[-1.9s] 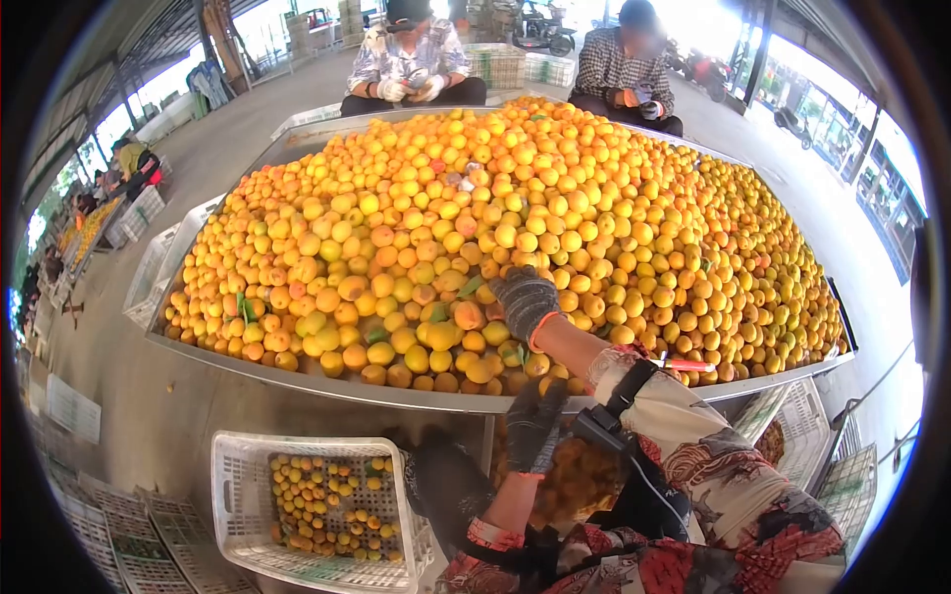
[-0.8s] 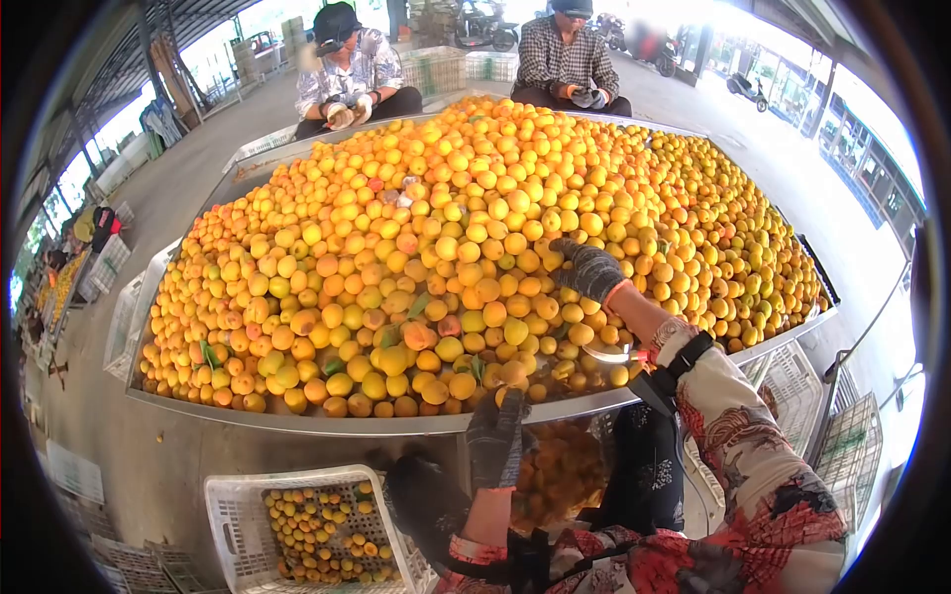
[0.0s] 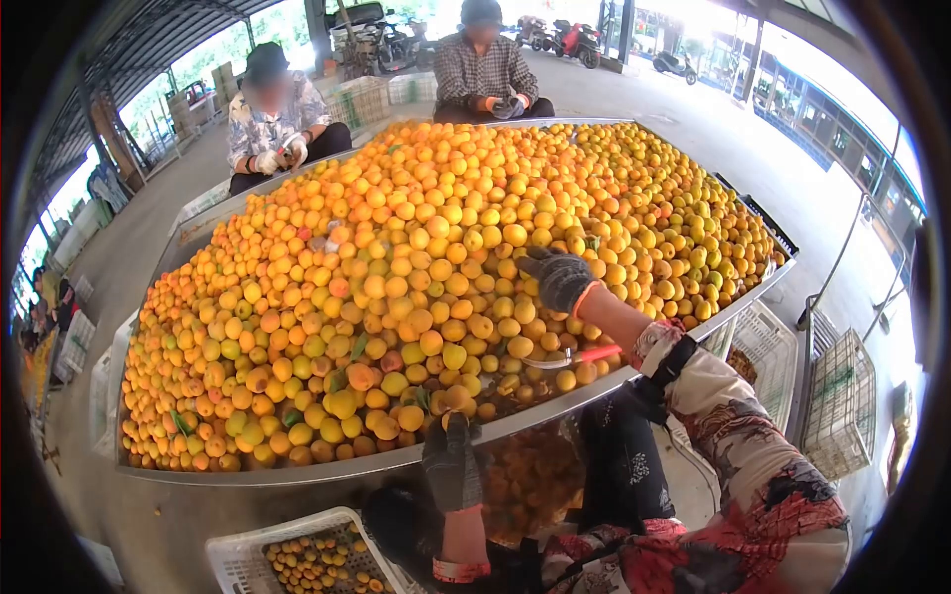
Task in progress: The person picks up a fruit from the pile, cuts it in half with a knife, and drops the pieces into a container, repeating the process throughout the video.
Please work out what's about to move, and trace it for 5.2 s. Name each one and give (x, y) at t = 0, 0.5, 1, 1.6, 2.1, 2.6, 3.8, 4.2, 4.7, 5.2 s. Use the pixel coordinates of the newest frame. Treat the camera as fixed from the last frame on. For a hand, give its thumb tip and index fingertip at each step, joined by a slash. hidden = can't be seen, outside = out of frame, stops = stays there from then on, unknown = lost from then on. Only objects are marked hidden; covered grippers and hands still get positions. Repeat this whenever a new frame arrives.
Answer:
small yellow apricot: hidden hidden hidden hidden (496, 273) (418, 320) hidden hidden hidden hidden
small yellow apricot: hidden hidden hidden hidden hidden hidden hidden (523, 278) (519, 268) (431, 310)
right hand: (534, 290)/(513, 267) (580, 226)/(579, 221) (568, 253)/(567, 233) (557, 271)/(551, 256) (500, 292)/(499, 267) (423, 337)/(419, 316) (549, 310)/(530, 283) (530, 292)/(515, 267) (501, 289)/(500, 265) (429, 331)/(423, 304)

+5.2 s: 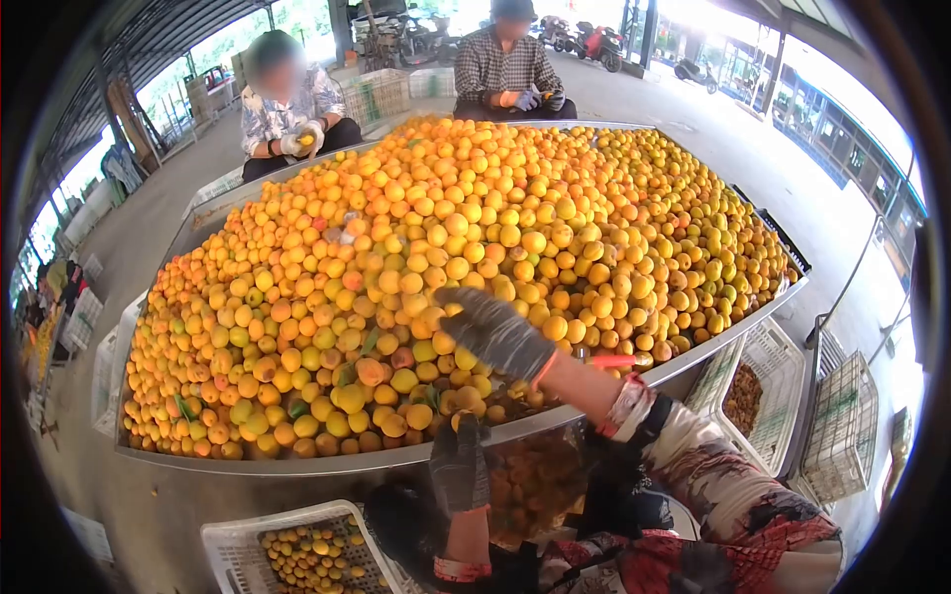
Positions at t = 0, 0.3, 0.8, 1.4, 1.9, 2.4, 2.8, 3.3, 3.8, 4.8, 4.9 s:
right hand: (445, 331)/(439, 304) (543, 293)/(542, 279) (530, 298)/(530, 277) (549, 282)/(527, 269) (549, 278)/(543, 260) (532, 282)/(521, 258) (550, 277)/(536, 264) (510, 273)/(517, 262) (509, 268)/(515, 258) (470, 288)/(469, 274) (406, 348)/(397, 333)

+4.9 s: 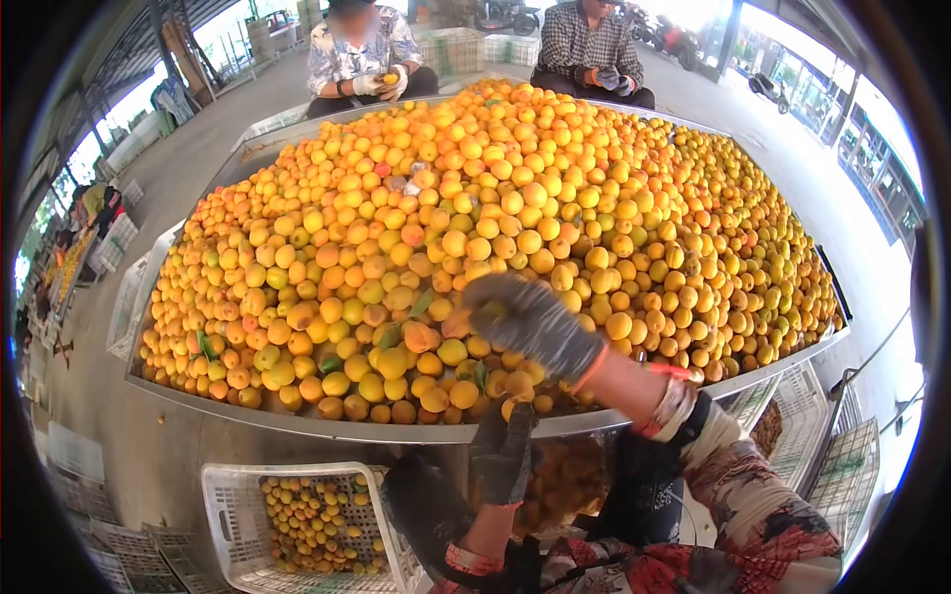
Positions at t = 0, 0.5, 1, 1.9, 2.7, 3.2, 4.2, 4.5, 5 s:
blushed orange apricot: hidden hidden hidden (447, 292) (250, 525) hidden hidden hidden hidden
left hand: (515, 410)/(517, 406) (521, 409)/(519, 402) (521, 410)/(518, 401) (526, 412)/(518, 401) (526, 434)/(521, 421) (526, 426)/(509, 434) (533, 434)/(527, 438) (534, 441)/(526, 449) (534, 432)/(526, 438)
right hand: (476, 324)/(466, 305) (518, 279)/(526, 251) (508, 282)/(516, 249) (454, 308)/(443, 278) (303, 376)/(294, 336) (365, 306)/(366, 268) (364, 309)/(379, 267) (374, 312)/(384, 271) (369, 305)/(383, 266)

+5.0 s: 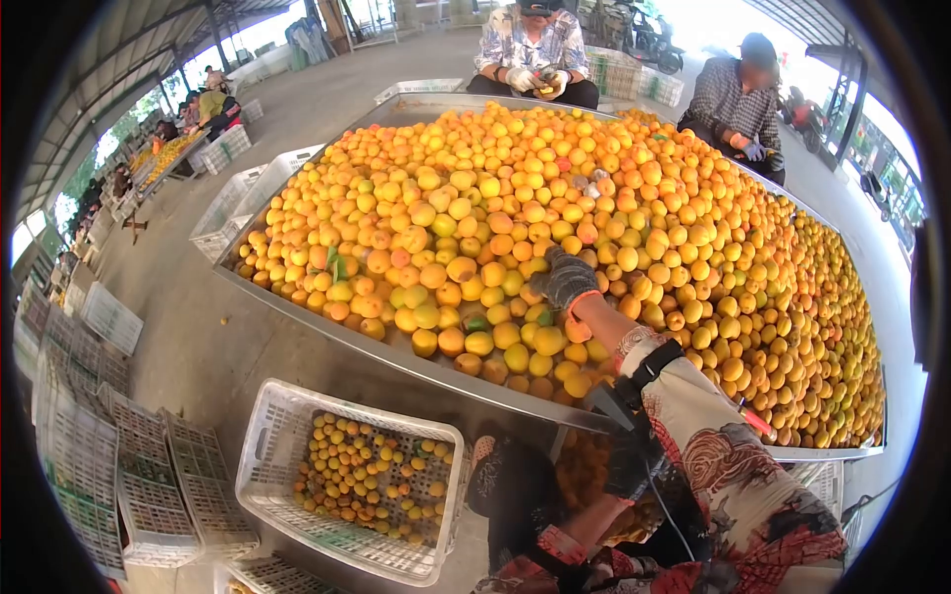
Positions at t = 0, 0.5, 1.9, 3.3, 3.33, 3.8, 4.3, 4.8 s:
curved knife with red handle: (750, 417) (750, 417) (778, 431) (675, 467) (672, 467) (676, 467) (679, 463) (671, 460)
yellow-orange apricot: hidden hidden (665, 476) (681, 458) (680, 458) (682, 457) (687, 459) (674, 454)
greenish-yellow apricot: (532, 291) (325, 499) hidden hidden hidden hidden hidden hidden
left hand: (641, 441)/(634, 444) (657, 455)/(654, 456) (667, 482)/(666, 461) (690, 466)/(669, 438) (691, 468)/(666, 436) (688, 470)/(668, 442) (696, 471)/(678, 439) (686, 463)/(674, 443)
right hand: (534, 282)/(552, 251) (481, 308)/(473, 288) (750, 428)/(754, 419) (688, 505)/(697, 485) (686, 505)/(694, 486) (688, 506)/(699, 482) (686, 504)/(698, 479) (677, 508)/(683, 483)

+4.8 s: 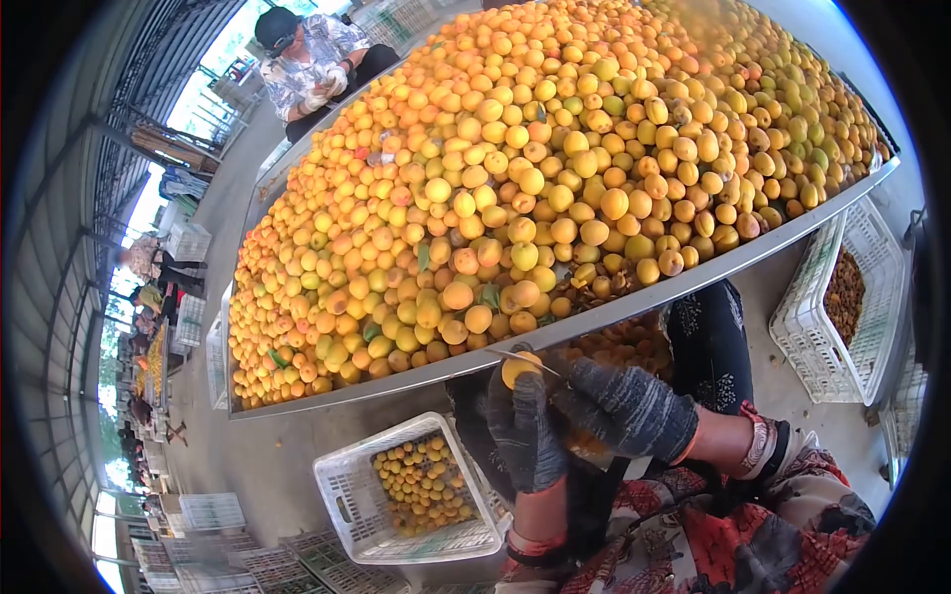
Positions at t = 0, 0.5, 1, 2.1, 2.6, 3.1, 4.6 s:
curved knife with red handle: (544, 368) (548, 369) (549, 374) (540, 381) (542, 371) (546, 373) (587, 350)
yellow-orange apricot: (522, 370) (521, 365) (512, 372) (513, 372) (529, 365) (531, 367) (565, 391)
left hand: (533, 376)/(527, 353) (525, 380)/(511, 357) (514, 396)/(503, 350) (510, 394)/(519, 354) (523, 382)/(515, 352) (533, 382)/(526, 360) (562, 391)/(559, 377)
right hand: (575, 419)/(554, 394) (591, 412)/(566, 391) (586, 427)/(566, 400) (559, 427)/(551, 382) (572, 420)/(559, 367) (580, 422)/(560, 400) (587, 416)/(573, 360)

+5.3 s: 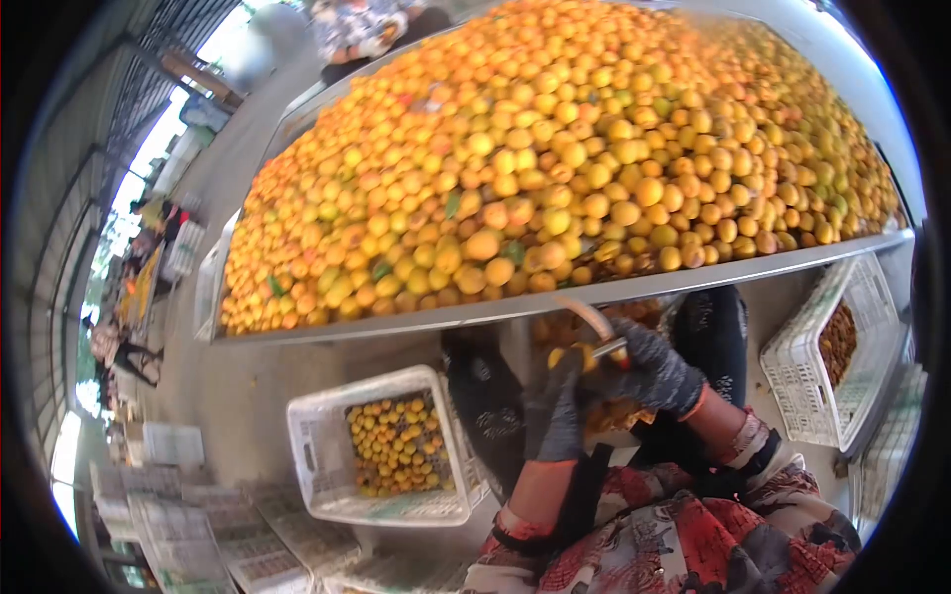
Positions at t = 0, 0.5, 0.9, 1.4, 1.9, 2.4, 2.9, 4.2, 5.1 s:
curved knife with red handle: (602, 330) (600, 326) (671, 263) (636, 281) (586, 306) (597, 338) (571, 349) (568, 333) (560, 332)
yellow-orange apricot: (571, 358) (442, 400) hidden hidden hidden hidden hidden hidden hidden
round orange apricot: hidden hidden hidden (651, 191) (581, 311) (536, 339) (542, 344) (556, 333) (550, 324)
left hand: (574, 371)/(566, 349) (421, 403)/(444, 391) (467, 399)/(462, 389) (534, 325)/(560, 315) (564, 323)/(568, 308) (524, 361)/(518, 315) (534, 364)/(531, 320) (543, 344)/(553, 321) (542, 335)/(550, 309)
right hand: (604, 386)/(594, 335) (610, 368)/(600, 333) (658, 289)/(656, 259) (661, 208)/(655, 173) (601, 331)/(589, 276) (614, 378)/(609, 334) (595, 398)/(586, 362) (591, 398)/(577, 357) (585, 392)/(572, 352)

